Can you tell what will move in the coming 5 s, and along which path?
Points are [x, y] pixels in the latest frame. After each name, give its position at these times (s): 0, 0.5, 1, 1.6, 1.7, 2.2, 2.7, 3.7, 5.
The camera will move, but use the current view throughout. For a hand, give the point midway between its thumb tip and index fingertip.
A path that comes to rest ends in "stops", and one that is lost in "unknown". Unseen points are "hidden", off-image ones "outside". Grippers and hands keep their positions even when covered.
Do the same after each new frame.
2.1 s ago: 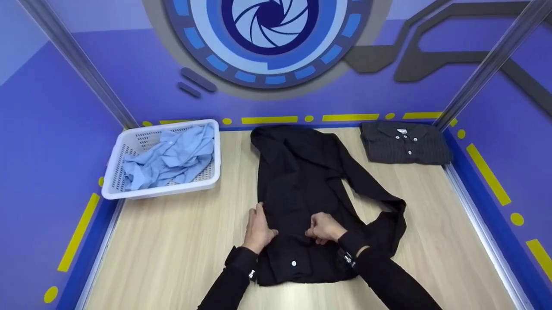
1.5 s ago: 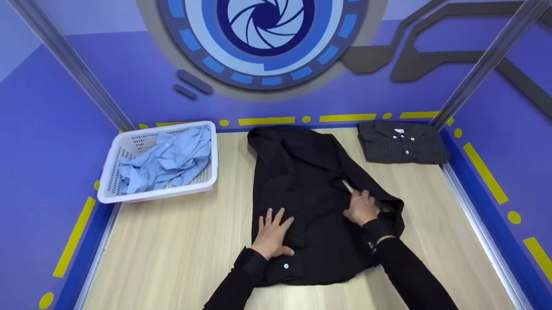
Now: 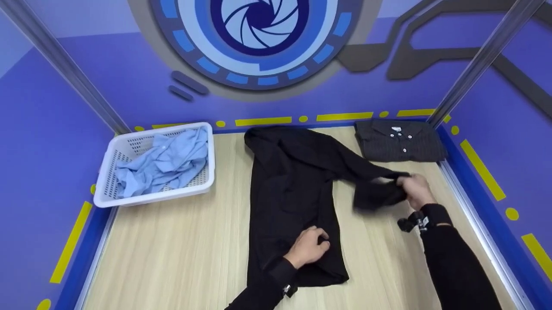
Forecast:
left hand: [332, 243] [331, 249] [345, 260] [326, 264] [321, 266] [304, 221] [303, 244] [321, 226] [290, 189]
right hand: [399, 184] [389, 123] [336, 119] [314, 150] [313, 155] [304, 191] [317, 199] [301, 193] [325, 234]

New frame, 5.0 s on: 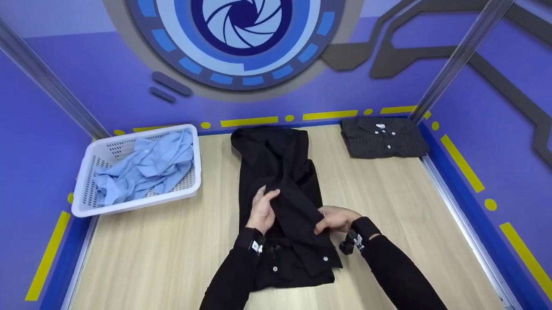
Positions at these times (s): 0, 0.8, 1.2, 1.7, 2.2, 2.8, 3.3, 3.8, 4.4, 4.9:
left hand: [279, 190] [279, 237] [283, 215] [279, 186] [277, 190] [278, 209] [277, 279] [274, 263] [269, 270] [266, 227]
right hand: [315, 233] [315, 221] [310, 210] [302, 203] [317, 204] [314, 213] [309, 263] [312, 262] [319, 257] [320, 228]

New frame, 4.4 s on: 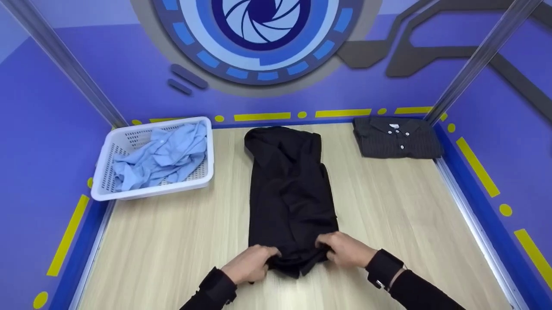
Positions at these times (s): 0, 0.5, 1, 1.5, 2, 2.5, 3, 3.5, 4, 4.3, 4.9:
black button-up shirt: [291, 200] [291, 196] [291, 194] [292, 197] [296, 213] [296, 220] [296, 220] [297, 217] stops
left hand: [276, 262] [275, 220] [273, 224] [286, 247] [288, 267] [288, 275] [277, 196] [279, 170] [277, 165] [271, 169] [282, 187]
right hand: [326, 252] [328, 224] [328, 224] [317, 239] [325, 259] [326, 257] [324, 192] [312, 182] [321, 163] [322, 168] [316, 199]

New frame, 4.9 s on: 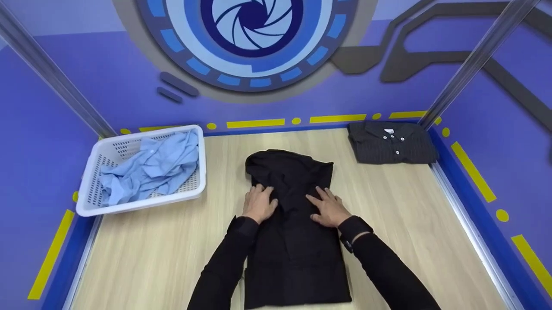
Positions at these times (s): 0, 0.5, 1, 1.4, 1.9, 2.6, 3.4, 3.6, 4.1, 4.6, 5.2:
left hand: [277, 196] [265, 172] [280, 169] [305, 176] [311, 174] [314, 166] [328, 171] [328, 165] [336, 161] [297, 192] [295, 195]
right hand: [312, 208] [321, 175] [316, 195] [312, 207] [312, 237] [315, 241] [314, 241] [314, 242] [315, 239] [318, 224] [320, 223]

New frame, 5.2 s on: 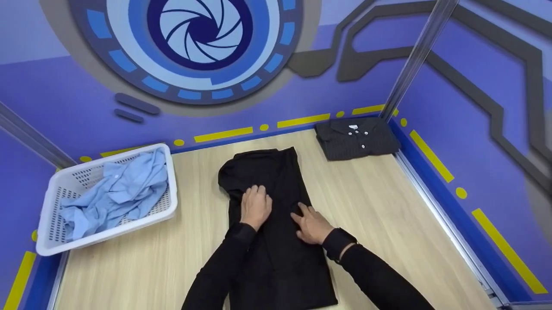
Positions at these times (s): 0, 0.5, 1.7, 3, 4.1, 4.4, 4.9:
black button-up shirt: [274, 226] [273, 227] [272, 227] [267, 212] [270, 219] [268, 208] [268, 205]
left hand: [270, 200] [258, 197] [272, 301] [259, 277] [238, 248] [231, 213] [232, 213]
right hand: [298, 225] [298, 226] [313, 278] [314, 265] [316, 234] [310, 204] [309, 203]

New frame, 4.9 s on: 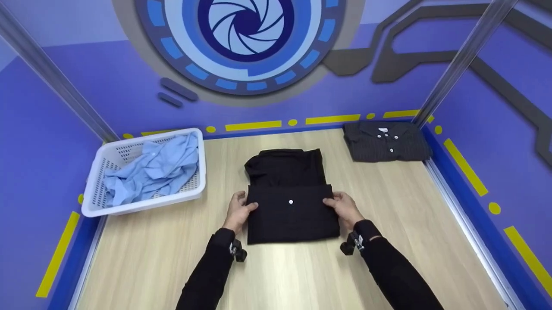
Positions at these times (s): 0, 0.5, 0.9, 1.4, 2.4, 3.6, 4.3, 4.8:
black button-up shirt: [290, 197] [290, 198] [289, 198] [289, 202] [293, 228] [295, 226] stops
left hand: [254, 200] [254, 206] [284, 227] [284, 236] [282, 246] [268, 193] [265, 189] [269, 200]
right hand: [330, 201] [331, 209] [316, 220] [317, 229] [326, 255] [326, 236] [321, 198] [323, 207]

